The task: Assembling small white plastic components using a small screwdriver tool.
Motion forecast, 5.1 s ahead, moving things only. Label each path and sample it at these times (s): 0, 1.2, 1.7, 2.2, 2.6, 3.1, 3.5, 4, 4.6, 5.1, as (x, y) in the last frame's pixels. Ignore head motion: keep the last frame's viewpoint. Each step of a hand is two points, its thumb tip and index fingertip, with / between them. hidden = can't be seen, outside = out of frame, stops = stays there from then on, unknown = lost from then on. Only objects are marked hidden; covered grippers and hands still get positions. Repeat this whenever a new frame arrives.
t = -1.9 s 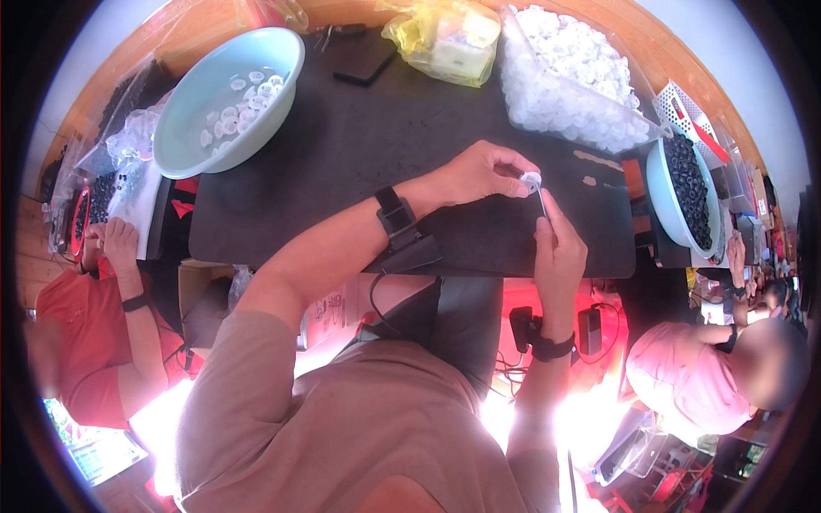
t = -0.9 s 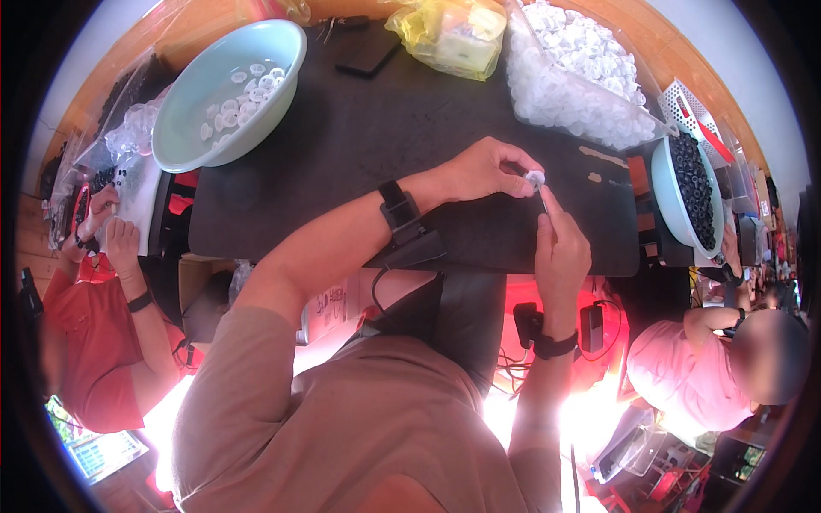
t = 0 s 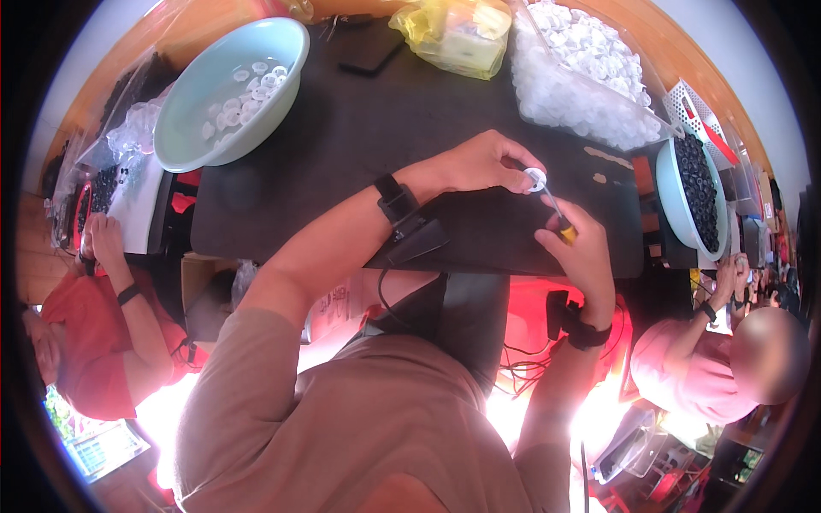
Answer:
small yellow-handled screwdriver: (561, 217) (551, 213) (549, 213) (541, 212) (549, 211) (534, 211) (556, 221) (554, 210) stops
right hand: (543, 233)/(546, 198) (551, 221)/(553, 191) (550, 222)/(551, 190) (549, 220)/(545, 185) (550, 219)/(551, 185) (539, 222)/(539, 191) (551, 223)/(558, 191) (553, 214)/(556, 186) stops

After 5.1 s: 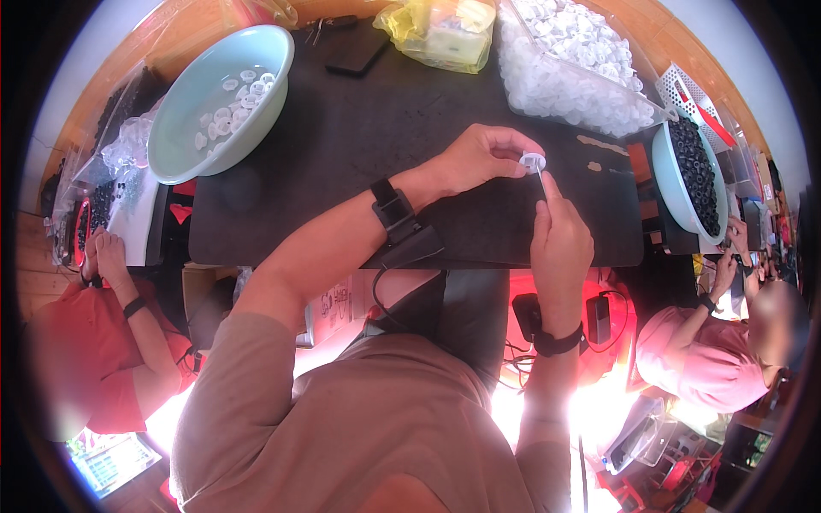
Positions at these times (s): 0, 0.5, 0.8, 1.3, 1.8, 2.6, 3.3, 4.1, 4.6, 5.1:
small yellow-handled screwdriver: (546, 200) (540, 198) (549, 199) (542, 201) (528, 199) (554, 208) (552, 204) stops
right hand: (543, 204)/(548, 175) (543, 207)/(545, 178) (548, 209)/(552, 177) (540, 213)/(544, 178) (529, 209)/(530, 173) (552, 214)/(558, 178) (550, 211)/(554, 175) stops

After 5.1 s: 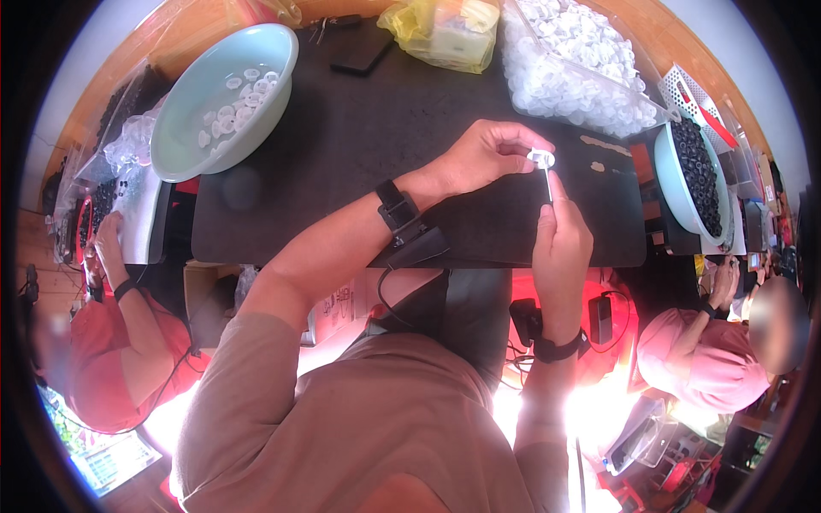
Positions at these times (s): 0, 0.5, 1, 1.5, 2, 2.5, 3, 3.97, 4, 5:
small yellow-handled screwdriver: (550, 201) (544, 203) (563, 195) (548, 184) (553, 188) (559, 188) (571, 187) (555, 208) stops
small round white plastic component: (541, 158) (537, 166) (519, 112) hidden hidden hidden hidden hidden hidden hidden
small round white plastic component: hidden hidden hidden hidden hidden (587, 93) (544, 176) (540, 166) stops
left hand: (531, 166)/(549, 151) (526, 171)/(546, 158) (508, 124)/(524, 100) (243, 80)/(246, 64) (565, 47)/(561, 38) (586, 100)/(584, 87) (536, 185)/(545, 171) (539, 176)/(545, 159) stops
right hand: (550, 209)/(553, 174) (545, 212)/(549, 176) (560, 209)/(565, 179) (546, 192)/(551, 162) (549, 194)/(557, 164) (549, 195)/(560, 170) (549, 183)/(557, 165) (554, 213)/(556, 184) stops

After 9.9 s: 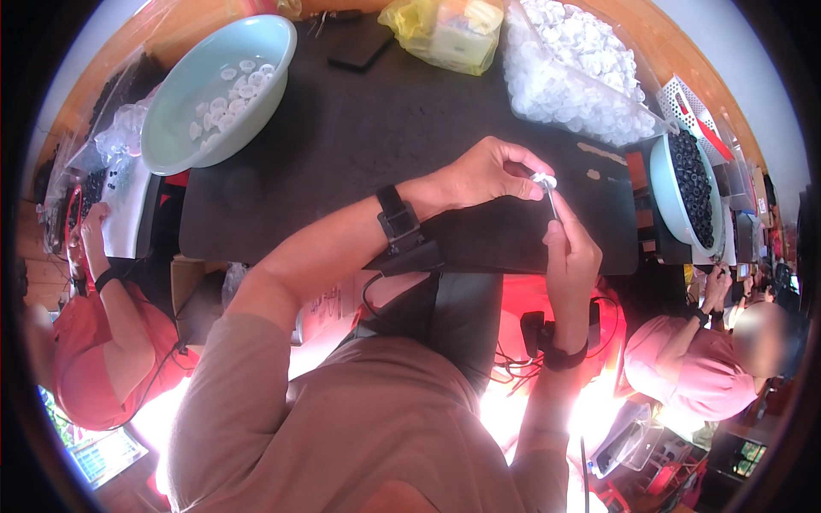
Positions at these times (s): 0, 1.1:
small yellow-handled screwdriver: (557, 218) (577, 219)
small round white plastic component: (544, 181) (536, 200)
left hand: (537, 194)/(549, 177) (530, 205)/(540, 191)

